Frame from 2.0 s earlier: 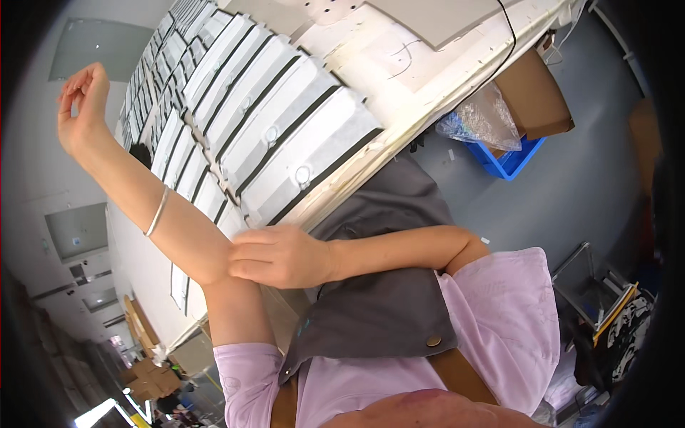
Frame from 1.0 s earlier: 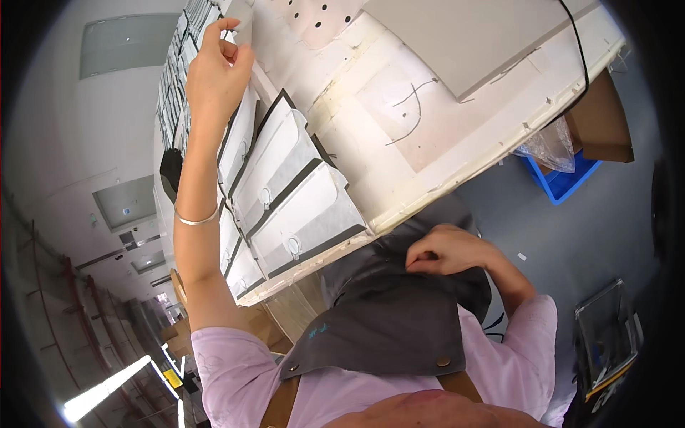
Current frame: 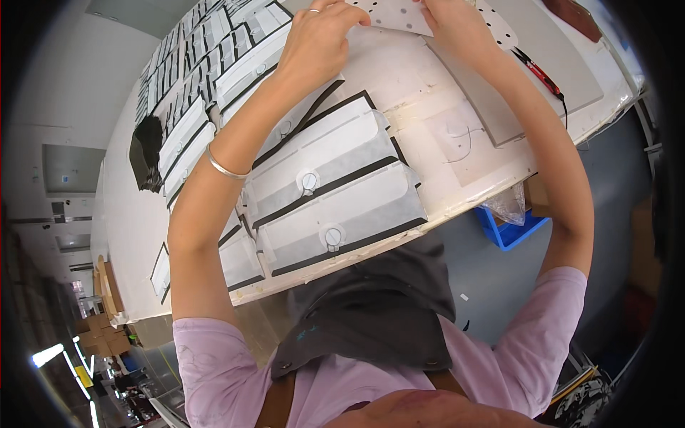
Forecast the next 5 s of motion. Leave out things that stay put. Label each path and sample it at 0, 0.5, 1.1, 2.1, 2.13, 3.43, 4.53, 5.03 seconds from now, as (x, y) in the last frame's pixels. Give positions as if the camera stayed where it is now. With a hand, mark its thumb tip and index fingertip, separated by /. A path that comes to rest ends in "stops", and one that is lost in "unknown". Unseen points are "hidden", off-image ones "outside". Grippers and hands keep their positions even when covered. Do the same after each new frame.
white tape strip: hidden hidden (391, 45) (233, 287) (231, 295) (218, 274) (210, 106) (209, 105)
left hand: (337, 30)/(358, 21) (357, 43)/(361, 32) (384, 50)/(384, 39) (230, 292)/(244, 276) (231, 302)/(245, 286) (221, 274)/(232, 295) (201, 140)/(210, 119) (203, 141)/(213, 122)
right hand: (423, 16)/(417, 7) (423, 21)/(422, 22) (408, 53)/(406, 47) (230, 285)/(230, 281) (229, 297)/(230, 295) (209, 258)/(212, 256) (215, 102)/(219, 98) (210, 93)/(205, 94)

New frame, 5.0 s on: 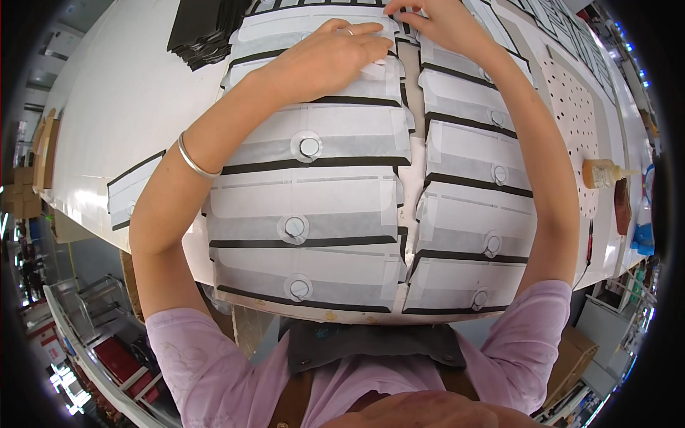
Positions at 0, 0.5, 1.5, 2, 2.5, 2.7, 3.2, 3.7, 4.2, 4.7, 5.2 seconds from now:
white tape strip: hidden (321, 59) (230, 260) stops
white tape strip: hidden hidden (247, 318) (266, 325) (250, 321) (261, 310) (258, 303) (259, 297) (211, 266) (232, 220) (236, 183)
left hand: (343, 56)/(379, 51) (331, 41)/(314, 77) (236, 299)/(229, 303) (258, 307)/(243, 316) (239, 299)/(229, 304) (247, 293)/(237, 299) (241, 286)/(232, 292) (238, 282)/(231, 286) (215, 271)/(234, 280) (225, 255)/(240, 261) (216, 244)/(211, 249)
right hand: (401, 19)/(392, 12) (378, 30)/(369, 17) (235, 247)/(250, 243) (230, 247)/(249, 244) (229, 252)/(247, 246) (237, 248)/(243, 237) (256, 232)/(244, 226) (260, 226)/(236, 222) (262, 254)/(236, 253) (219, 219)/(228, 216) (219, 182)/(238, 175)

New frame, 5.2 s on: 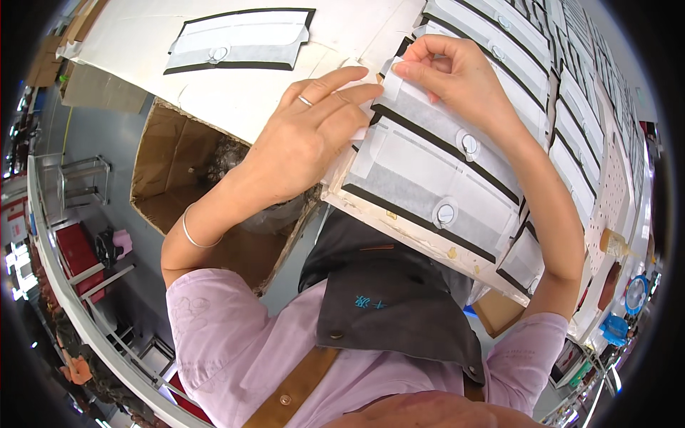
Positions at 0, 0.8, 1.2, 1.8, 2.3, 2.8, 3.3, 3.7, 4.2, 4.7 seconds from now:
white tape strip: (361, 131) (375, 128) (408, 38) (414, 37) (418, 36) (433, 38) (419, 33) (414, 39) (417, 42) (417, 45)
left hand: (346, 129)/(346, 130) (369, 122)/(360, 122) (416, 48)/(400, 60) (419, 21)/(399, 7) (420, 19)/(400, 11) (427, 51)/(409, 17) (427, 17)/(405, 16) (431, 50)/(401, 15) (416, 38)/(405, 16) (405, 30)/(397, 33)
right hand: (396, 69)/(410, 76) (421, 88)/(402, 73) (411, 34)/(408, 34) (420, 33)/(425, 37) (423, 34)/(428, 40) (446, 26)/(446, 28) (417, 34)/(422, 39) (416, 32)/(422, 38) (449, 44)/(434, 34) (457, 59)/(434, 40)

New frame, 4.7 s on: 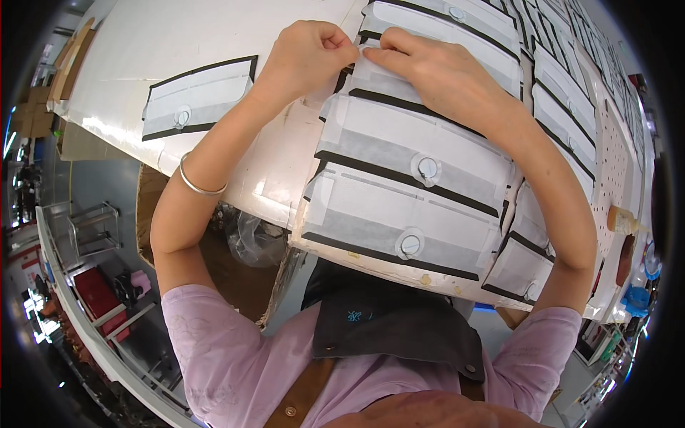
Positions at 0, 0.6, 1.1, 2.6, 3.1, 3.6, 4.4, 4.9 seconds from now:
white tape strip: hidden hidden hidden (511, 204) (344, 93) (378, 15) (370, 17) (372, 18)
white tape strip: hidden hidden hidden (455, 200) (239, 152) hidden hidden hidden
left hand: (351, 52)/(345, 56) (334, 59)/(323, 32) outside (510, 218)/(495, 213) (294, 127)/(299, 136) (357, 8)/(359, 16) (363, 1)/(355, 23) (378, 27)/(357, 28)
right hand: (409, 71)/(380, 56) (391, 108)/(393, 101) (596, 240)/(598, 232) (506, 200)/(499, 186) (334, 71)/(340, 69) (374, 0)/(376, 2) (370, 6)/(373, 5) (381, 7)/(383, 2)

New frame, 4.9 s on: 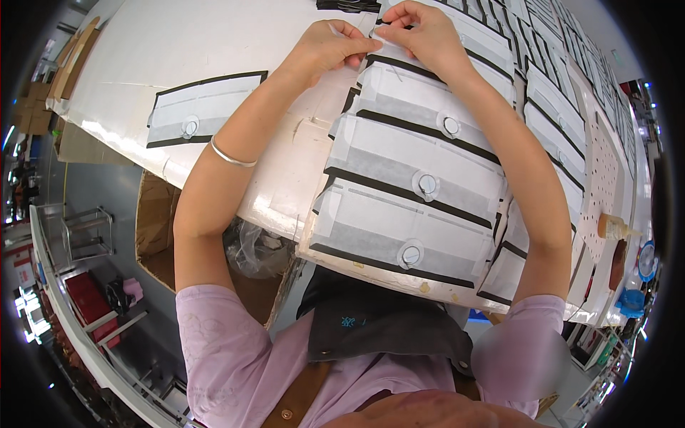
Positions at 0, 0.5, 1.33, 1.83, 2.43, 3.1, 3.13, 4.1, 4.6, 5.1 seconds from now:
white tape strip: hidden hidden (345, 13) outside (388, 5) (387, 8) (387, 8) (381, 10) hidden hidden
left hand: (384, 48)/(363, 48) (374, 32)/(364, 39) (351, 22)/(336, 0) (343, 19)/outside outside/(378, 10) (388, 10)/(379, 17) (388, 10)/(379, 16) (375, 6)/(368, 15) unknown
right hand: (387, 28)/(388, 23) (412, 42)/(384, 33) (339, 32)/(352, 32) (369, 4)/(372, 13) (396, 5)/(403, 8) (399, 4)/(404, 5) (399, 4)/(403, 3) (460, 12)/outside (389, 66)/(399, 65) (266, 317)/(219, 295)

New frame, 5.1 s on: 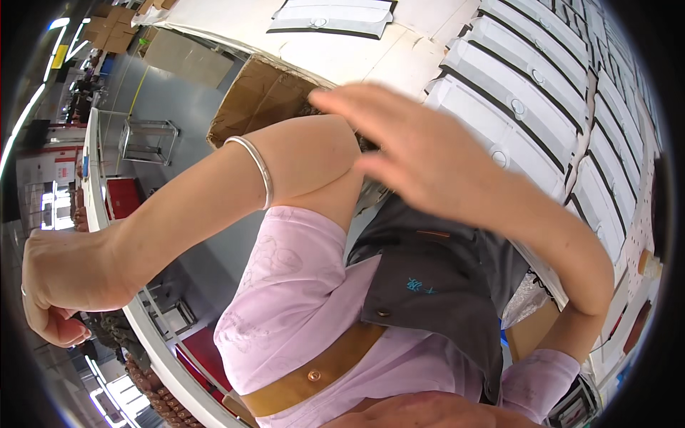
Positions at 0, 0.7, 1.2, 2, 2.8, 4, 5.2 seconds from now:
right hand: (358, 156)/(331, 101) (390, 232)/(395, 220) (471, 261)/(485, 262) (493, 279)/(517, 275) (479, 273)/(489, 293) (609, 286)/(613, 286) (642, 236)/(640, 236)

